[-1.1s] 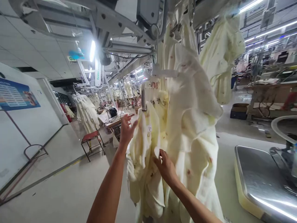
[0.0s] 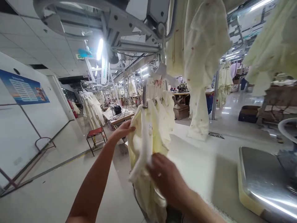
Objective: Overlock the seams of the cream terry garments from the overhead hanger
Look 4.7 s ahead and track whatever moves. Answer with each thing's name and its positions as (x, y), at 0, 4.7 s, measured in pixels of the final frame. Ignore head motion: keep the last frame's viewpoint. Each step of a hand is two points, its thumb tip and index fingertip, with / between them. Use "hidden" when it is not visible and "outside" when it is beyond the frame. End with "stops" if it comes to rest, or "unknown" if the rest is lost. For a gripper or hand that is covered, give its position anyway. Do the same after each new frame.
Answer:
cream terry garment: (144, 152) outside
left hand: (138, 127)/(138, 124) outside

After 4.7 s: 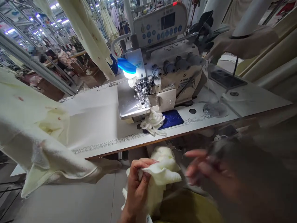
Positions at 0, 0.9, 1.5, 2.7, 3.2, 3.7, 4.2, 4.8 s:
cream terry garment: (155, 177) (149, 184) (150, 186) (154, 185) stops
dark thread snips: (211, 161) (185, 173) (188, 176) (182, 184) (184, 187) (184, 180) (182, 184) (182, 182)
left hand: (147, 170)/(147, 169) (165, 182)/(162, 183) (161, 176)/(161, 181) (171, 182)/(171, 189) (173, 189)/(174, 195) (170, 178)/(170, 182) (173, 185)/(172, 189) (164, 178)/(166, 181)
right hand: (187, 162)/(179, 163) (167, 175)/(167, 179) (179, 175)/(173, 172) (174, 181)/(183, 195) (174, 186)/(181, 196) (176, 179)/(186, 192) (176, 182)/(187, 195) (175, 180)/(185, 193)

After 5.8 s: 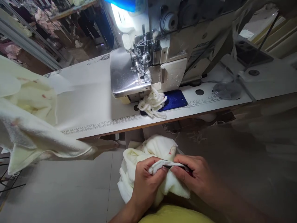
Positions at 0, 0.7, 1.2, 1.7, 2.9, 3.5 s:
dark thread snips: (179, 167) (181, 168) (181, 171) (185, 165) (184, 167) (181, 168)
left hand: (166, 166)/(169, 169) (168, 165)/(165, 166) (169, 171)/(168, 173) (166, 164)/(166, 166) (174, 166)/(172, 172) (174, 168)/(170, 176)
right hand: (170, 165)/(179, 176) (173, 166)/(181, 176) (172, 169)/(181, 180) (177, 163)/(188, 176) (179, 165)/(192, 179) (177, 167)/(185, 179)

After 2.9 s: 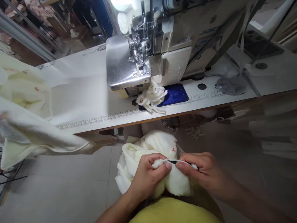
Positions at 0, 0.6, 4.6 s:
cream terry garment: (26, 118) (26, 118) outside
right hand: (177, 162)/(189, 176) (175, 164)/(183, 175) unknown

